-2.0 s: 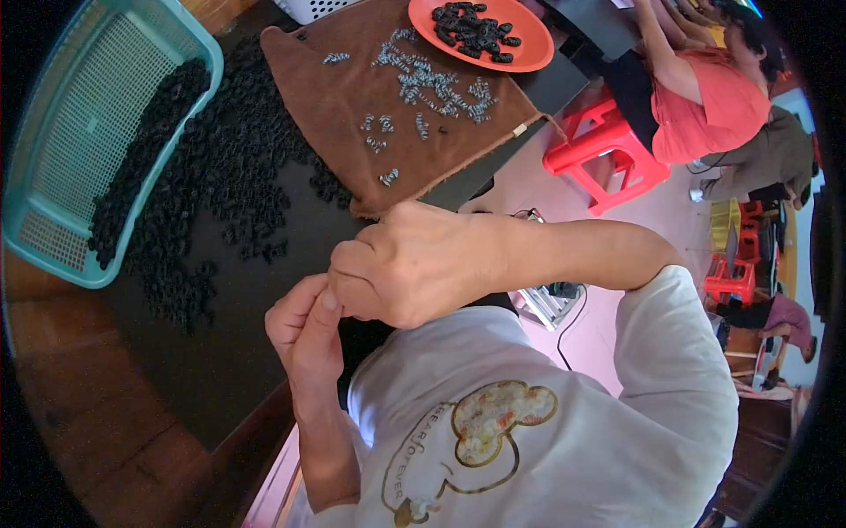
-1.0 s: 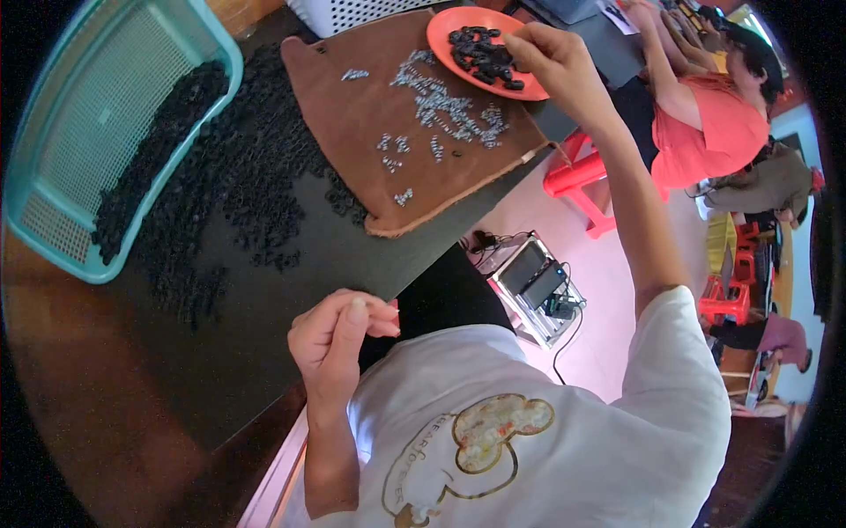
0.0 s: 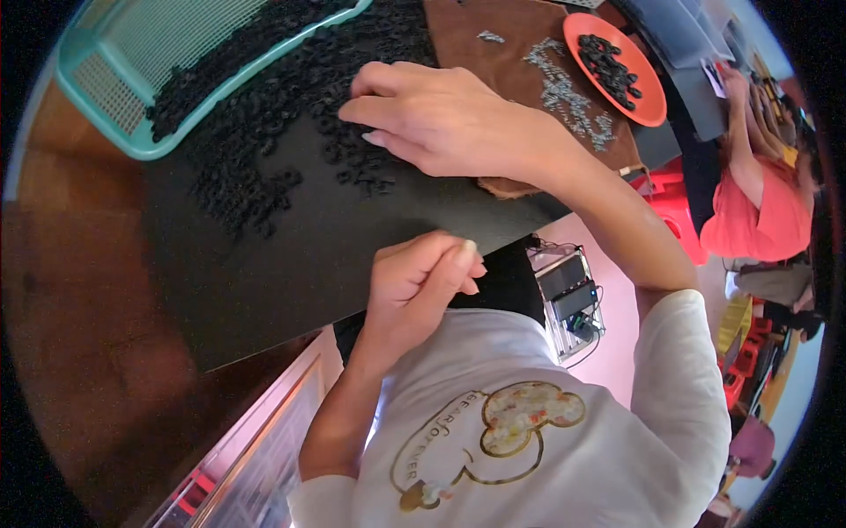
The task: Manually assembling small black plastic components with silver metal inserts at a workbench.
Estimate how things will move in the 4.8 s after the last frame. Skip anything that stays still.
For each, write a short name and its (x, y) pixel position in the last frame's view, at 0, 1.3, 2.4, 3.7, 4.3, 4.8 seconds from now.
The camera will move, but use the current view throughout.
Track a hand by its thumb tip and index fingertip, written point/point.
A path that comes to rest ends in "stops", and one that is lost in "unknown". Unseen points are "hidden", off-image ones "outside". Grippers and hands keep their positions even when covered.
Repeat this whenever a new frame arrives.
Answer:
black plastic housing: hidden (383, 171) (448, 255) (422, 251) stops
left hand: (465, 251)/(474, 267) (460, 251)/(469, 263) (413, 240)/(448, 253) (402, 238)/(431, 251) (399, 240)/(430, 254) (399, 232)/(429, 249)
right hand: (383, 138)/(360, 117) (408, 193)/(400, 160) (475, 273)/(477, 246) (547, 123)/(547, 112) (531, 144)/(523, 125) (548, 142)/(538, 124)

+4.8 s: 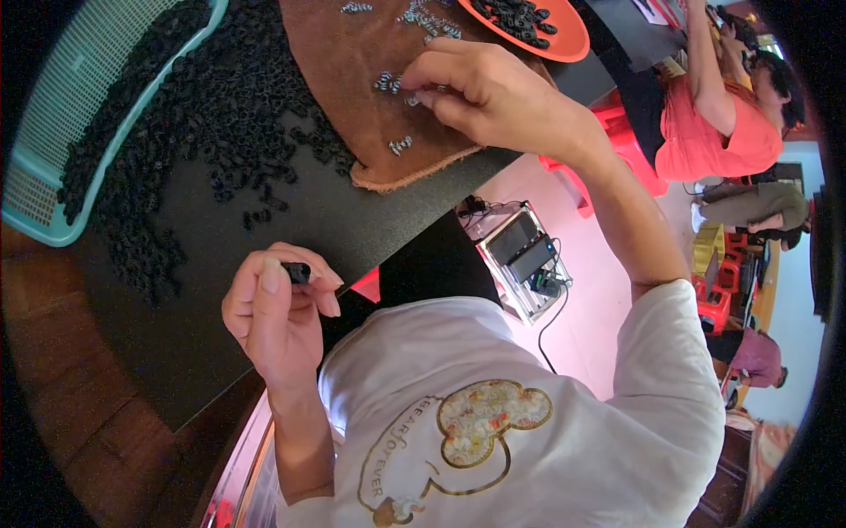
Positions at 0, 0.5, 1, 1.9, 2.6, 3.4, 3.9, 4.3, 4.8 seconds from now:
black plastic housing: (296, 272) (294, 275) (289, 273) (282, 275) (253, 255) (253, 255) (303, 269) (295, 268) (295, 264)
small silver spring: hidden hidden hidden hidden (269, 228) (248, 263) (310, 266) (306, 266) (301, 266)
left hand: (265, 265)/(306, 273) (264, 267)/(308, 278) (257, 268)/(300, 274) (250, 268)/(300, 279) (214, 248)/(262, 264) (218, 249)/(257, 248) (280, 266)/(313, 262) (276, 267)/(305, 258) (270, 269)/(299, 262)
right hand: (434, 106)/(417, 88) (460, 74)/(443, 57) (421, 45)/(401, 37) (449, 55)/(439, 48) (288, 215)/(281, 202) (278, 264)/(256, 243) (323, 276)/(303, 257) (312, 273)/(299, 260) (307, 141)/(299, 126)

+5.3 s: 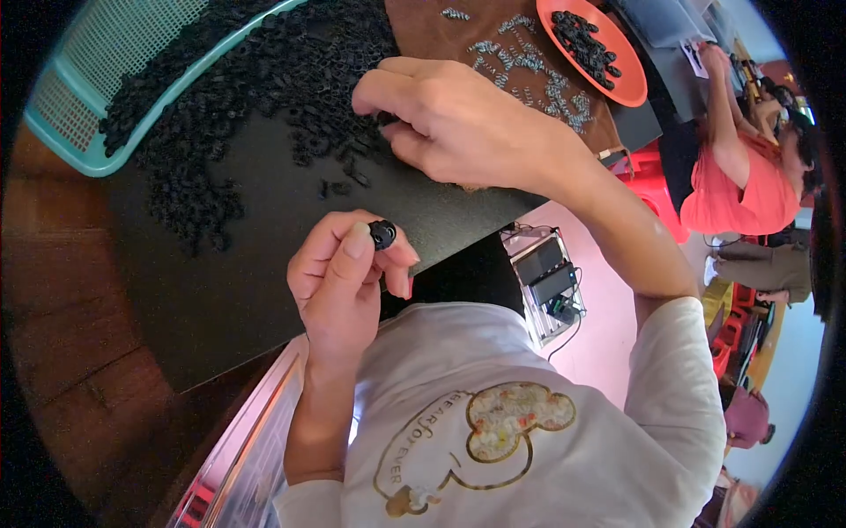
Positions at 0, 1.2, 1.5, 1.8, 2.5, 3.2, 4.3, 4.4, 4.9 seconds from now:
black plastic housing: (381, 235) (377, 221) (377, 222) (376, 224) (389, 225) (402, 235) hidden hidden (616, 50)
small black plastic plunger: (385, 119) (391, 217) (388, 218) (388, 218) (399, 214) (399, 211) hidden hidden hidden
left hand: (353, 233)/(387, 236) (342, 217)/(376, 221) (351, 219)/(380, 220) (352, 223)/(381, 223) (369, 228)/(399, 228) (388, 235)/(414, 242) (354, 240)/(367, 251) (354, 240)/(367, 251) (358, 245)/(399, 250)
right hand: (401, 132)/(387, 110) (406, 221)/(411, 221) (410, 228)/(413, 229) (409, 228)/(411, 230) (417, 222)/(412, 210) (419, 239)/(414, 218) (408, 271)/(418, 246) (408, 272)/(419, 247) (603, 70)/(616, 53)

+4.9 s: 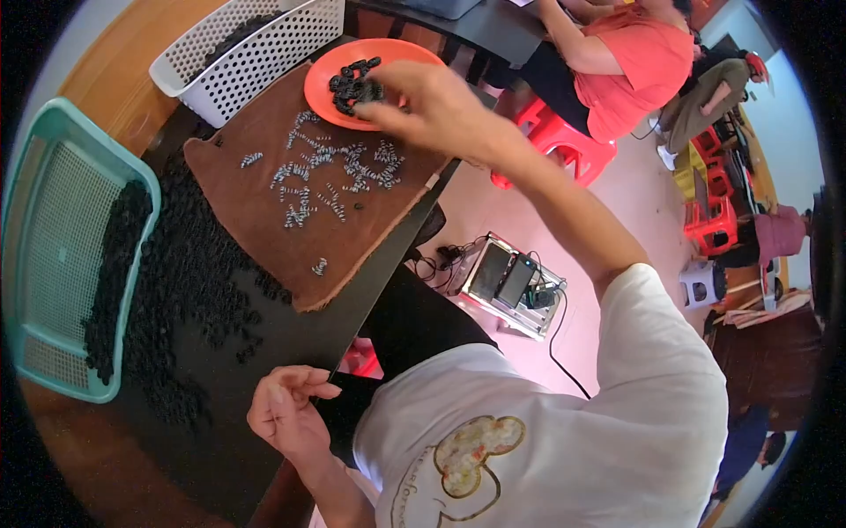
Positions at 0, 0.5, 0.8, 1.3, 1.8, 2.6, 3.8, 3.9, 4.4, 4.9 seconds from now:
left hand: (264, 388)/(300, 374) (267, 387)/(301, 380) (309, 394)/(330, 388) (315, 385)/(331, 392) (316, 383)/(332, 387) (301, 387)/(325, 389) (315, 378)/(335, 386) stops
right hand: (368, 122)/(376, 91) (405, 92)/(397, 80) (345, 161)/(331, 148) (261, 320)/(253, 302) (269, 311)/(261, 297) (267, 316)/(255, 304) (261, 300)/(257, 289) (261, 301)/(254, 291) (237, 311)/(229, 304) (224, 332)/(213, 326)

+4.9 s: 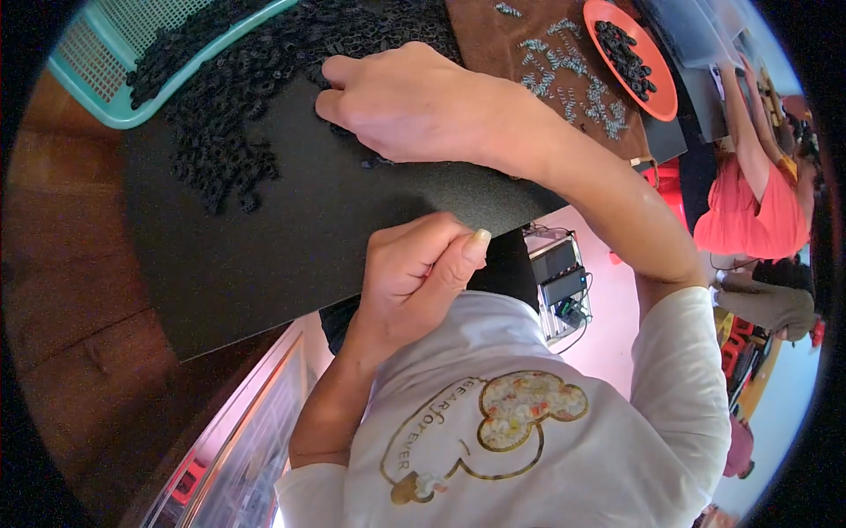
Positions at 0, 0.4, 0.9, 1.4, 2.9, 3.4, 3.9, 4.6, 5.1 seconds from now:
black plastic housing: hidden (377, 116) (425, 207) (427, 214) (416, 193) (432, 208) (436, 209) (411, 190) (412, 185)
small silver spring: hidden hidden hidden hidden hidden (436, 207) (439, 211) (415, 186) (416, 181)
left hand: (477, 240)/(470, 262) (476, 240)/(470, 257) (393, 197)/(435, 182) (410, 212)/(436, 214) (383, 192)/(419, 194) (411, 204)/(438, 207) (416, 203)/(441, 213) (385, 192)/(419, 198) (384, 187)/(421, 191)
right hand: (365, 124)/(351, 110) (402, 135)/(375, 100) (455, 215)/(432, 192) (568, 90)/(564, 76) (437, 188)/(430, 177) (488, 145)/(479, 126) (434, 118)/(439, 106) (455, 150)/(460, 140) (460, 143)/(459, 141)

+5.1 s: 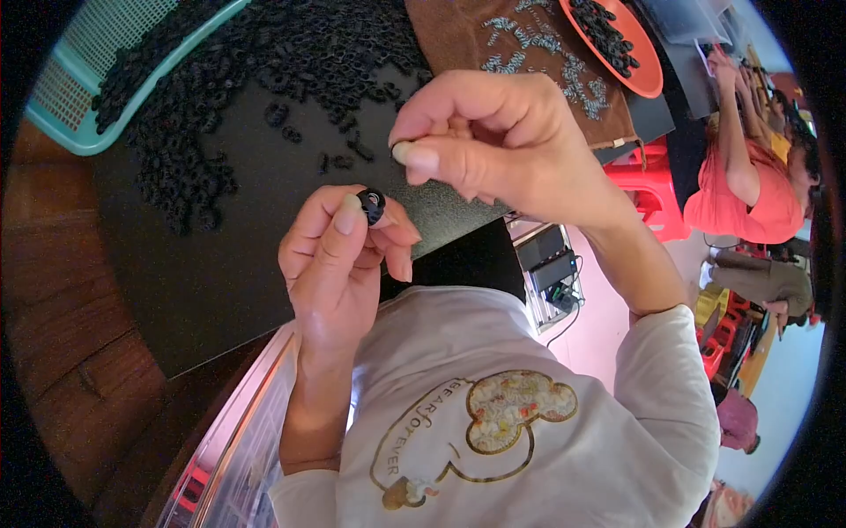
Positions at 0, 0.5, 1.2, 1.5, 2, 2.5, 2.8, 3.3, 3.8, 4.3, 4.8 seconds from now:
black plastic housing: (370, 206) (370, 201) (387, 212) (385, 210) (389, 211) (388, 210) (383, 209) (392, 204) (396, 199) (395, 204) (397, 210)
small black plastic plunger: (398, 143) (394, 178) (400, 201) (401, 199) (405, 199) (402, 198) (399, 194) (399, 190) (402, 184) (401, 189) (402, 195)
left hand: (340, 211)/(381, 211) (335, 204)/(375, 201) (354, 207)/(391, 207) (352, 204)/(391, 202) (356, 206)/(397, 206) (351, 206)/(394, 209) (346, 199)/(390, 204) (367, 201)/(399, 206) (371, 197)/(400, 199) (375, 202)/(410, 204) (379, 210)/(408, 206)
right hand: (414, 161)/(416, 156) (421, 183)/(418, 174) (433, 208)/(429, 208) (436, 205)/(431, 206) (431, 203)/(431, 203) (429, 204)/(431, 206) (429, 199)/(431, 200) (435, 205)/(433, 204) (429, 192)/(426, 187) (447, 203)/(442, 197) (432, 198)/(433, 203)

